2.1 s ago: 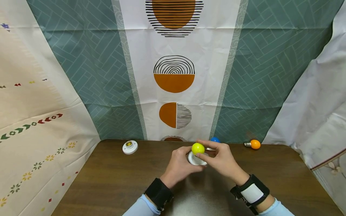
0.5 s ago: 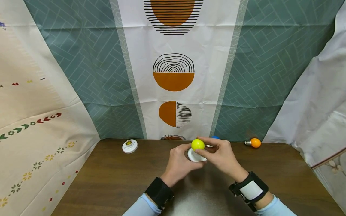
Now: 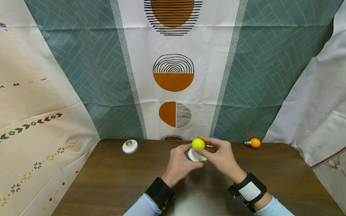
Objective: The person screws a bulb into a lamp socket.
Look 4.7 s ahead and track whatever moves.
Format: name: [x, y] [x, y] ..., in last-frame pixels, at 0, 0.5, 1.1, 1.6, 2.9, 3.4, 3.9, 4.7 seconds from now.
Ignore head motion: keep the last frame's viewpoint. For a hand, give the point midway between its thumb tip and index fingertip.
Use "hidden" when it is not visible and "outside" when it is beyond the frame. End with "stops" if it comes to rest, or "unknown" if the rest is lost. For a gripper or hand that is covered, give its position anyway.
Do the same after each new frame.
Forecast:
yellow light bulb: [198, 145] [198, 145] [196, 144] [192, 141] [205, 150] [213, 151] [213, 151] [216, 153]
white round lamp socket: [197, 155] [196, 156] [195, 153] [193, 150] [205, 158] [214, 158] stops
left hand: [200, 154] [200, 155] [197, 152] [195, 150] [193, 153] [182, 151] [181, 153] [182, 154]
right hand: [196, 145] [197, 146] [199, 146] [202, 147] [204, 158] [214, 158] [214, 159] [215, 161]

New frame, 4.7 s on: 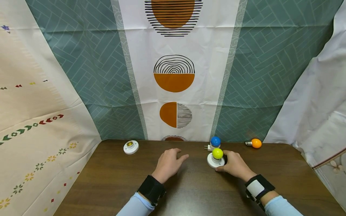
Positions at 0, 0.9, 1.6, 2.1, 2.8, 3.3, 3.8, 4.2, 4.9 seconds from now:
white round lamp socket: [131, 147] [131, 147] [131, 147] [132, 145] [135, 146] [152, 144] [176, 148] [191, 159] [190, 158]
left hand: [183, 154] [158, 138] [132, 141] [130, 146] [134, 150] [151, 146] [177, 149] [191, 159] [191, 159]
right hand: [216, 162] [229, 151] stops

